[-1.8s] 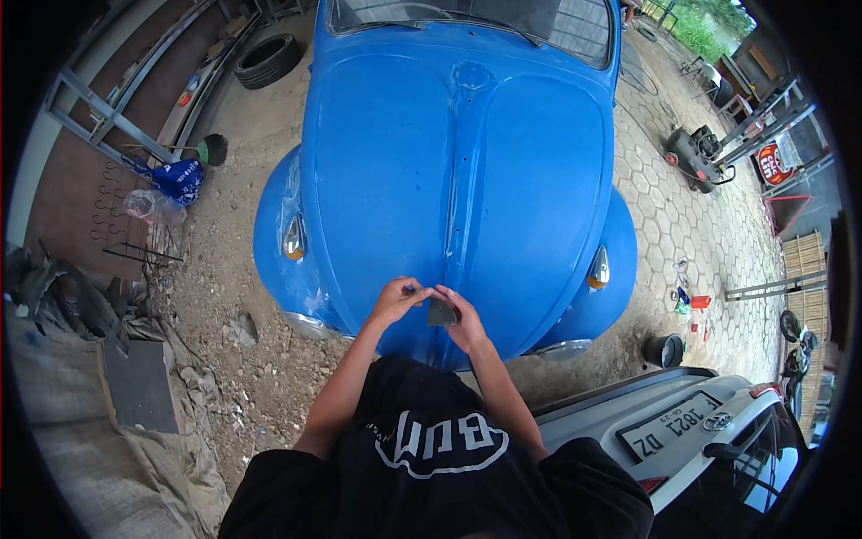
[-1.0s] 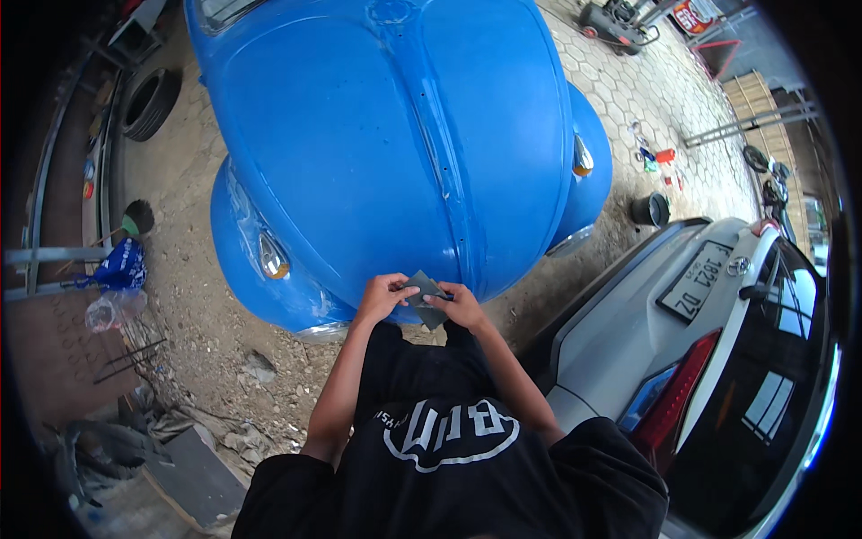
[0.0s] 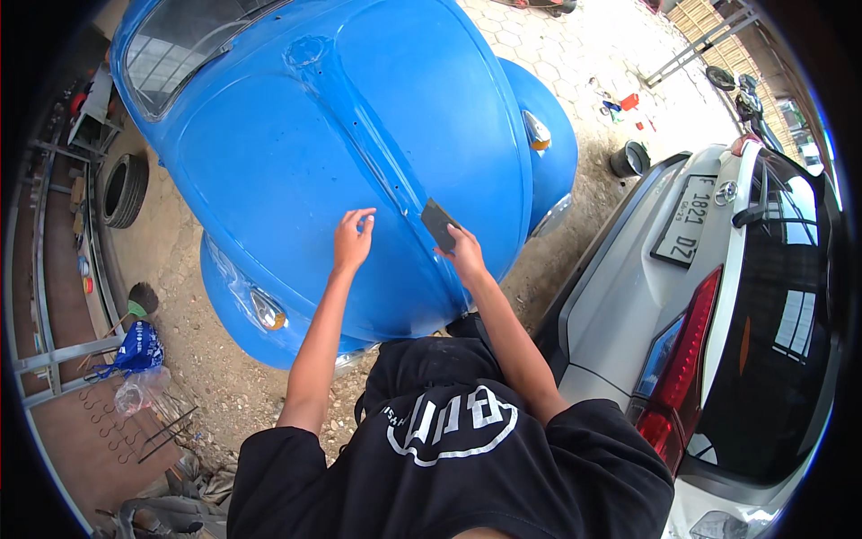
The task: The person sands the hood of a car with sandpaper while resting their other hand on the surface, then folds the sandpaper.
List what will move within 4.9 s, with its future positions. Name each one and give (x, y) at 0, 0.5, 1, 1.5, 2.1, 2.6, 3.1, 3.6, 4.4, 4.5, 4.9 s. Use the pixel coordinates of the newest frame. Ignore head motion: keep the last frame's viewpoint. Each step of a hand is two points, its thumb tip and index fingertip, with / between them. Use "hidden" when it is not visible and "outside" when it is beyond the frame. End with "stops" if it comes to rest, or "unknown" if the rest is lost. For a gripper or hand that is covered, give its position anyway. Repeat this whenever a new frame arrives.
grey sandpaper sheet: (439, 225) (381, 181) hidden hidden (327, 84) (350, 142) (337, 106) (371, 148) (347, 109) (355, 129) (360, 143)
left hand: (373, 220)/(376, 213) (308, 167)/(305, 148) (319, 179)/(316, 159) (321, 176)/(319, 156) (322, 171)/(322, 150) unknown
right hand: (451, 227)/(443, 223) (378, 192)/(380, 165) (342, 136)/(351, 112) (328, 127)/(334, 103) (324, 89)/(329, 67) (356, 148)/(355, 125) (339, 113)/(346, 90) (372, 158)/(379, 135) (350, 120)/(356, 96) (357, 140)/(362, 115) (362, 153)/(366, 128)

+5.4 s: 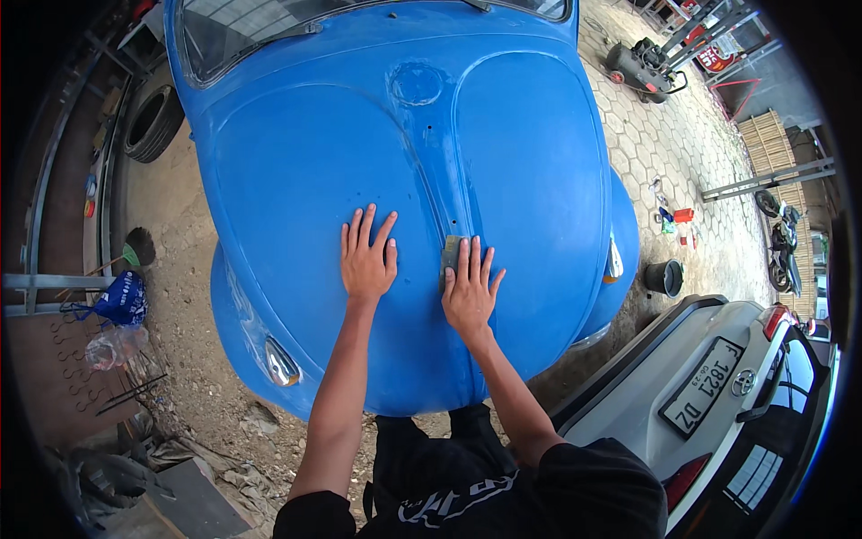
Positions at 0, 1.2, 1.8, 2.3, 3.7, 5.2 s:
grey sandpaper sheet: (454, 256) (444, 240) (466, 314) (477, 377) (465, 354) (446, 252)
left hand: (388, 240)/(393, 214) (374, 222)/(380, 199) (420, 340)/(423, 319) (423, 339)/(427, 319) (411, 341)/(412, 319) (413, 349)/(410, 329)
right hand: (451, 269)/(465, 241) (442, 244)/(455, 216) (465, 326)/(477, 302) (472, 381)/(480, 364) (461, 360)/(470, 340) (443, 268)/(453, 239)

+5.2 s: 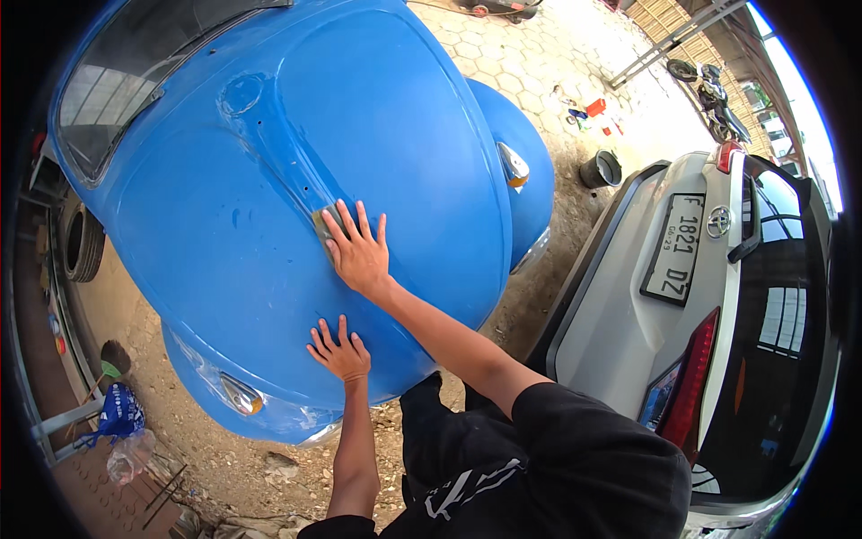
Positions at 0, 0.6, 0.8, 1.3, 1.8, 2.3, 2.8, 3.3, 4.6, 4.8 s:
grey sandpaper sheet: (327, 226) (295, 190) (286, 178) (265, 149) (325, 236) (343, 253) (300, 198) (281, 172) (439, 373) (436, 402)
left hand: (349, 333)/(337, 315) (288, 267)/(274, 256) stops
right hand: (333, 242)/(328, 212) (299, 203)/(293, 175) unknown

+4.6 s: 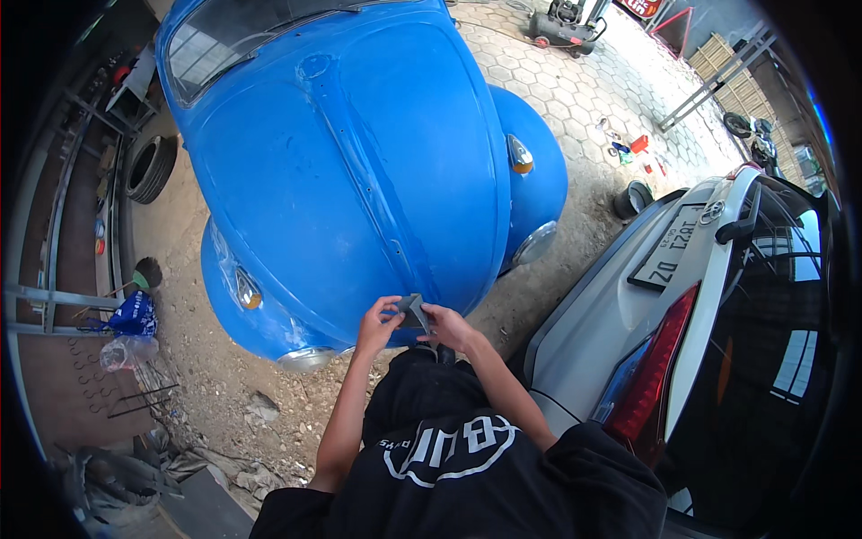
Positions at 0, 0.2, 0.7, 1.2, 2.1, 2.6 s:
grey sandpaper sheet: (415, 311) (406, 339) (375, 377) (285, 420) (192, 387) (147, 312)
left hand: (404, 319)/(402, 298) (396, 347)/(385, 325) (354, 379)/(352, 372) (275, 423)/(277, 422) (189, 395)/(194, 393) (143, 322)/(146, 319)
right hand: (423, 304)/(410, 306) (411, 323)/(398, 329) (372, 375)/(372, 371) (279, 420)/(283, 413) (184, 386)/(192, 381) (147, 307)/(151, 305)

